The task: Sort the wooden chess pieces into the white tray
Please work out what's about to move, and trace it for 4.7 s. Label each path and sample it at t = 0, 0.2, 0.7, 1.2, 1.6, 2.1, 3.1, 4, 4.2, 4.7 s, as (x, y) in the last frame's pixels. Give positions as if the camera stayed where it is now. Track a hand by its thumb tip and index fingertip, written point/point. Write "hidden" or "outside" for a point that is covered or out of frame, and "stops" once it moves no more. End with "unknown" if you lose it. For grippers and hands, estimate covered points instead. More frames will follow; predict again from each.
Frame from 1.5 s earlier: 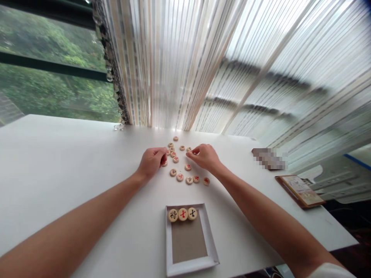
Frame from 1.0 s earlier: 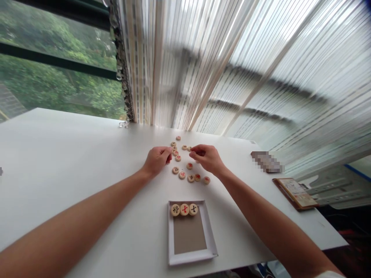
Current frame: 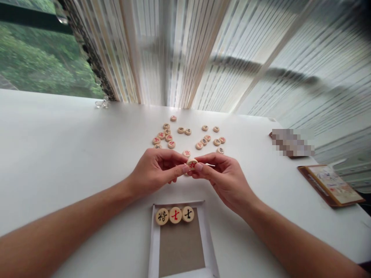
left hand: (192, 169)/(192, 166) (193, 169)/(192, 164) (195, 169)/(194, 168) (193, 167)/(192, 157) (193, 169)/(192, 158) (194, 172)/(193, 160) (193, 175)/(194, 163) (194, 175)/(198, 168) (195, 176)/(197, 168) (194, 175)/(194, 168)
right hand: (194, 165)/(195, 162) (194, 166)/(195, 161) (191, 171)/(194, 165) (194, 164)/(192, 156) (193, 166)/(192, 158) (190, 176)/(191, 161) (194, 164)/(191, 164) (188, 175)/(190, 174) (189, 173)/(187, 172) (192, 168)/(183, 168)

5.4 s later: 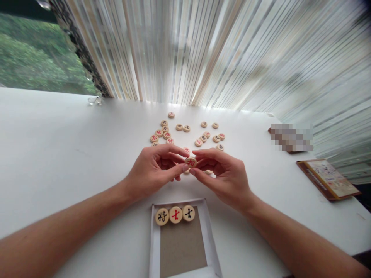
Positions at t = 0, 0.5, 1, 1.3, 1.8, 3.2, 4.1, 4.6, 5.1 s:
round wooden chess piece with red 相: (191, 162) (191, 161) (191, 166) (193, 171) (191, 167) (191, 169) (194, 175) (209, 212) (201, 211)
left hand: (194, 168)/(190, 159) (194, 169)/(192, 157) (193, 177)/(195, 162) (193, 180)/(198, 168) (193, 176)/(195, 163) (194, 179)/(196, 165) (181, 172)/(190, 173) (178, 168)/(190, 168) (178, 168)/(190, 169)
right hand: (190, 171)/(191, 155) (189, 172)/(190, 157) (191, 165)/(190, 177) (183, 184)/(190, 178) (191, 170)/(190, 174) (189, 175)/(188, 175) (190, 184)/(193, 177) (209, 220)/(208, 213) (203, 218)/(200, 215)

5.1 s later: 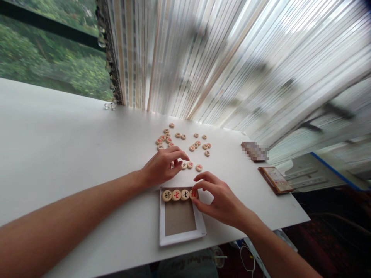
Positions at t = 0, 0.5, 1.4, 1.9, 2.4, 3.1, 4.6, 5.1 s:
left hand: (179, 163)/(188, 164) (180, 163)/(188, 165) (176, 149)/(180, 148) (162, 136)/(163, 137) (168, 147)/(173, 148) (185, 155)/(183, 153) (188, 157)/(187, 153) (188, 158)/(187, 152)
right hand: (195, 199)/(194, 196) (195, 198)/(193, 198) (203, 152)/(204, 153) (197, 146)/(196, 147) (180, 156)/(183, 154) (187, 159)/(186, 152) (190, 155)/(188, 151) (188, 156)/(186, 152)

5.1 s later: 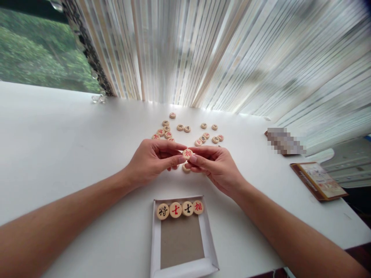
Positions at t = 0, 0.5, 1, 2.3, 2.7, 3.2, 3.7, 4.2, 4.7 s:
round wooden chess piece with red 相: (188, 154) (190, 161) (188, 161) (189, 164) (189, 164) (190, 160) stops
left hand: (189, 160)/(189, 150) (192, 167)/(195, 157) (190, 166)/(194, 156) (190, 170)/(198, 163) (189, 169)/(196, 161) (190, 166)/(195, 156) (188, 163)/(192, 157) (190, 163)/(186, 154) (189, 161)/(187, 156)
right hand: (189, 158)/(187, 150) (185, 169)/(188, 161) (188, 158)/(187, 162) (185, 164)/(191, 167) (185, 165)/(190, 167) (186, 166)/(187, 163) (181, 175)/(188, 160) (184, 169)/(191, 157) (184, 168)/(189, 156)

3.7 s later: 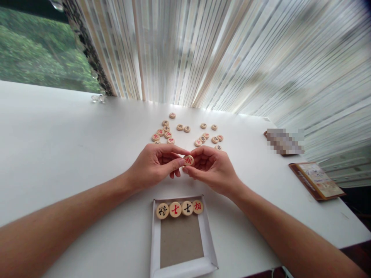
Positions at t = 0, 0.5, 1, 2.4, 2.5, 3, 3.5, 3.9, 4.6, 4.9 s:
left hand: (187, 163)/(192, 157) (189, 163)/(185, 154) (189, 161)/(186, 156) (191, 170)/(195, 164) (191, 170)/(195, 163) (191, 167)/(193, 158) (190, 171)/(194, 166) (190, 169)/(193, 160) stops
right hand: (180, 175)/(187, 160) (183, 169)/(190, 157) (184, 168)/(188, 156) (182, 166)/(189, 174) (185, 162)/(189, 174) (188, 162)/(189, 172) (183, 168)/(192, 179) (186, 166)/(190, 175) stops

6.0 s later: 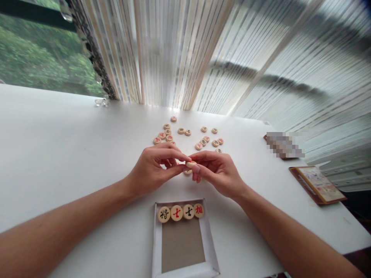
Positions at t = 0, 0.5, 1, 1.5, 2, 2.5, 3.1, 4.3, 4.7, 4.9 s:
round wooden chess piece with red 相: (191, 164) (191, 165) (191, 165) (192, 166) (191, 171) (200, 173) (205, 207) (200, 210) stops
left hand: (189, 167)/(191, 163) (189, 167)/(189, 162) (193, 171)/(191, 162) (190, 172)/(192, 165) (188, 171)/(192, 170) (184, 166)/(188, 160) (183, 165)/(188, 160) (183, 165)/(189, 160) (182, 165)/(188, 159) (181, 163)/(187, 158)
right hand: (188, 169)/(186, 164) (187, 175)/(187, 161) (193, 159)/(190, 177) (190, 166)/(188, 180) (188, 183)/(186, 170) (198, 185)/(197, 175) (205, 215)/(204, 209) (204, 218)/(203, 213) (203, 165)/(206, 163) (199, 148)/(201, 152)

